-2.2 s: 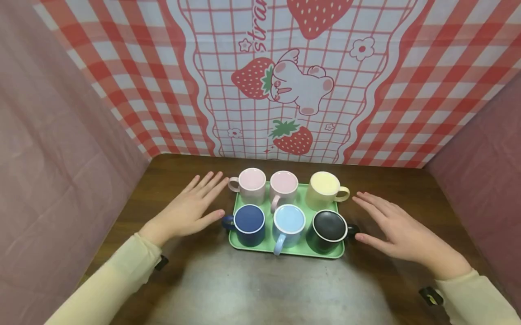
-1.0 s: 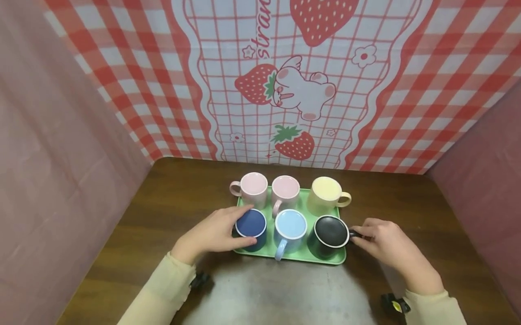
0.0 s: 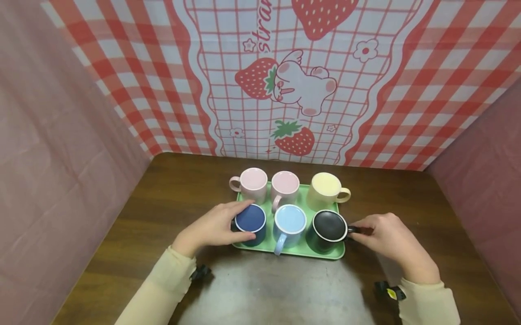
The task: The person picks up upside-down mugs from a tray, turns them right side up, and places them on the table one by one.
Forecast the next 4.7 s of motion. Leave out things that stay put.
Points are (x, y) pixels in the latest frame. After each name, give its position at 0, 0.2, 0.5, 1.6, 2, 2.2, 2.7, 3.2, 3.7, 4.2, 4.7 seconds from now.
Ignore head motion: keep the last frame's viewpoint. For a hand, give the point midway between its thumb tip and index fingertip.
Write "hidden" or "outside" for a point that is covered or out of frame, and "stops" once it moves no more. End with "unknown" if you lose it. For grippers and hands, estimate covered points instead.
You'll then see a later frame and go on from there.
black mug: (327, 231) (327, 231) (327, 229) (331, 216) (330, 205) (329, 197) (312, 190) (305, 177) (305, 169) (306, 168) (313, 167)
right hand: (353, 233) (352, 232) (354, 229) (361, 205) (358, 190) (357, 185) (337, 182) (317, 186) (308, 189) (306, 193) (305, 194)

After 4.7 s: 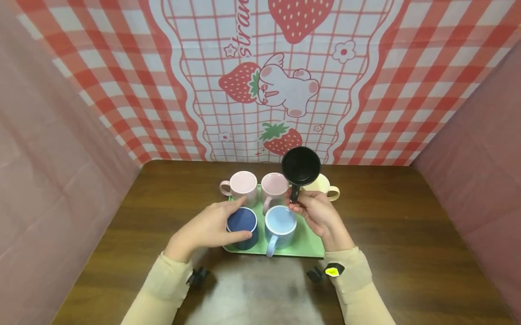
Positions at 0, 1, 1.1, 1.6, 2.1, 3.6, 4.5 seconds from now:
black mug: (300, 167) (296, 168) (297, 168) (297, 165) (278, 150) (176, 159) (174, 162)
left hand: (255, 213) (301, 195) (301, 195) (298, 191) (279, 176) (182, 169) (178, 170)
right hand: (294, 194) (294, 196) (294, 196) (293, 192) (318, 178) (319, 186) (319, 186)

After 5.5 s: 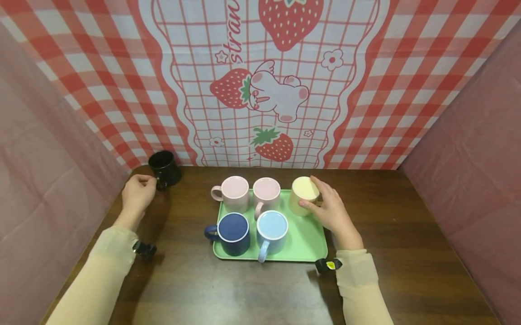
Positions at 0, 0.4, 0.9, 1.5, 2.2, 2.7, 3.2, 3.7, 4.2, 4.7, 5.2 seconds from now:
dark blue mug: (234, 234) (234, 234) (234, 234) (234, 234) (235, 233) (235, 231) (230, 221) (236, 204) (243, 181) (248, 173) (247, 170)
left hand: (159, 178) (181, 194) (205, 216) (222, 229) (221, 228) (221, 221) (216, 205) (223, 191) (239, 189) (253, 189) (263, 191)

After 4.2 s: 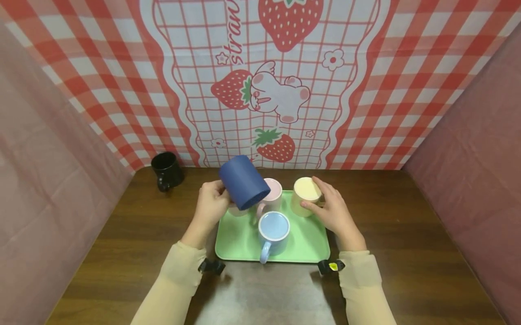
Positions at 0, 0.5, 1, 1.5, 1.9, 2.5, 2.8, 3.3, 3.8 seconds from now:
dark blue mug: (244, 182) (249, 174) (249, 171) (251, 171) (255, 171) (256, 170) (256, 170) (259, 171) (265, 174)
left hand: (241, 190) (255, 189) (264, 192) (267, 194) (269, 194) (271, 192) (271, 193) (273, 194) (279, 198)
right hand: (312, 190) (311, 190) (311, 190) (311, 190) (310, 189) (286, 187) (277, 196) (270, 200) (272, 200)

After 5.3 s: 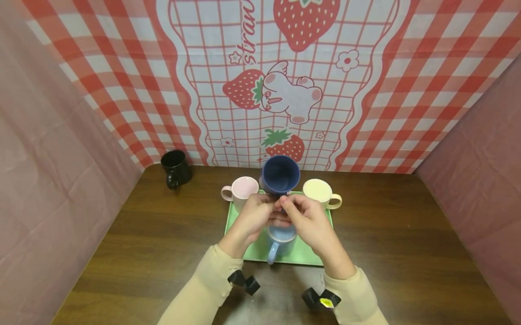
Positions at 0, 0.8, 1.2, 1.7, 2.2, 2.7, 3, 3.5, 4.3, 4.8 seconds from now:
dark blue mug: (280, 175) (283, 173) (284, 173) (291, 170) (305, 166) (325, 163) (342, 161) (361, 159) (372, 170) (371, 173)
left hand: (294, 201) (298, 203) (297, 203) (289, 198) (281, 194) (284, 201) (292, 217) (290, 224) unknown
right hand: (283, 202) (288, 198) (290, 197) (298, 193) (312, 187) (331, 181) (347, 178) (364, 173) (377, 181) (377, 183)

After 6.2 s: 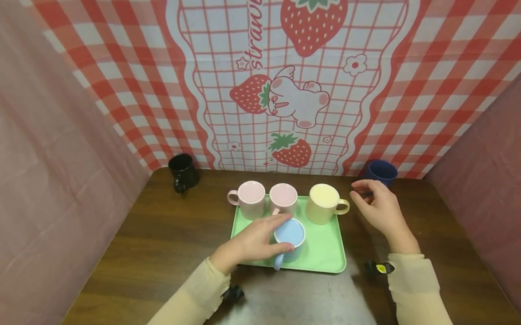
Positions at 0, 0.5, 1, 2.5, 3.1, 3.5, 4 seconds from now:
right hand: (356, 190) (345, 197) (344, 200) (346, 202) (346, 201) stops

